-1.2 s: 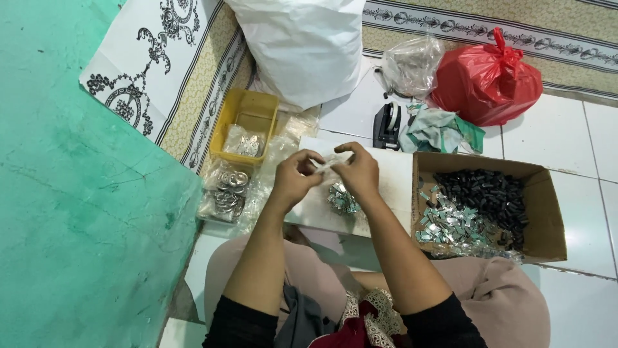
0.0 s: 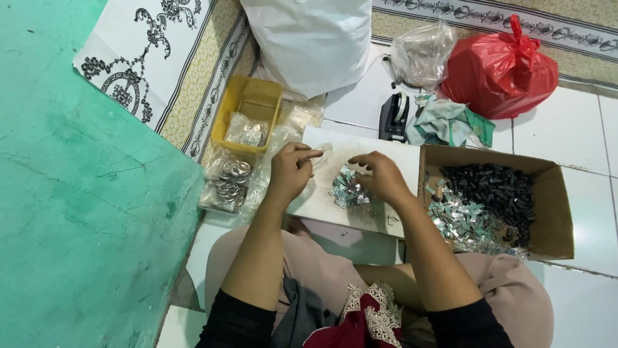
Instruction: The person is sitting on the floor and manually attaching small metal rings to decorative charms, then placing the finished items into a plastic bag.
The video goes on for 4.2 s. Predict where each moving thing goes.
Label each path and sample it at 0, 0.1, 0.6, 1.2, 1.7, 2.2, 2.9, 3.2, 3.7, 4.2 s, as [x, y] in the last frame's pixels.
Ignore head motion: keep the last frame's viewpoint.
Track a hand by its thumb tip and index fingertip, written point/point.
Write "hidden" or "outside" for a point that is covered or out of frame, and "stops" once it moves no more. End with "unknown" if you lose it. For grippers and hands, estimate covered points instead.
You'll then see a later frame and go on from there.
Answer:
small clear plastic bag: [322, 156] [322, 156] [335, 163] [335, 164] [333, 164] [332, 152] [317, 147] [328, 162] stops
left hand: [303, 163]/[322, 152] [306, 163]/[321, 150] [324, 169]/[336, 159] [332, 174]/[337, 157] [338, 172]/[335, 151] [329, 167]/[326, 143] [309, 157]/[317, 139] [324, 166]/[330, 156] [320, 162]/[315, 151] [328, 163]/[326, 148]
right hand: [354, 183]/[349, 163] [349, 201]/[343, 172] [360, 186]/[354, 176] [373, 176]/[369, 168] [342, 163]/[340, 149] [345, 145]/[340, 133] [346, 189]/[338, 180] [347, 187]/[341, 179] [363, 170]/[361, 162] [343, 160]/[342, 150]

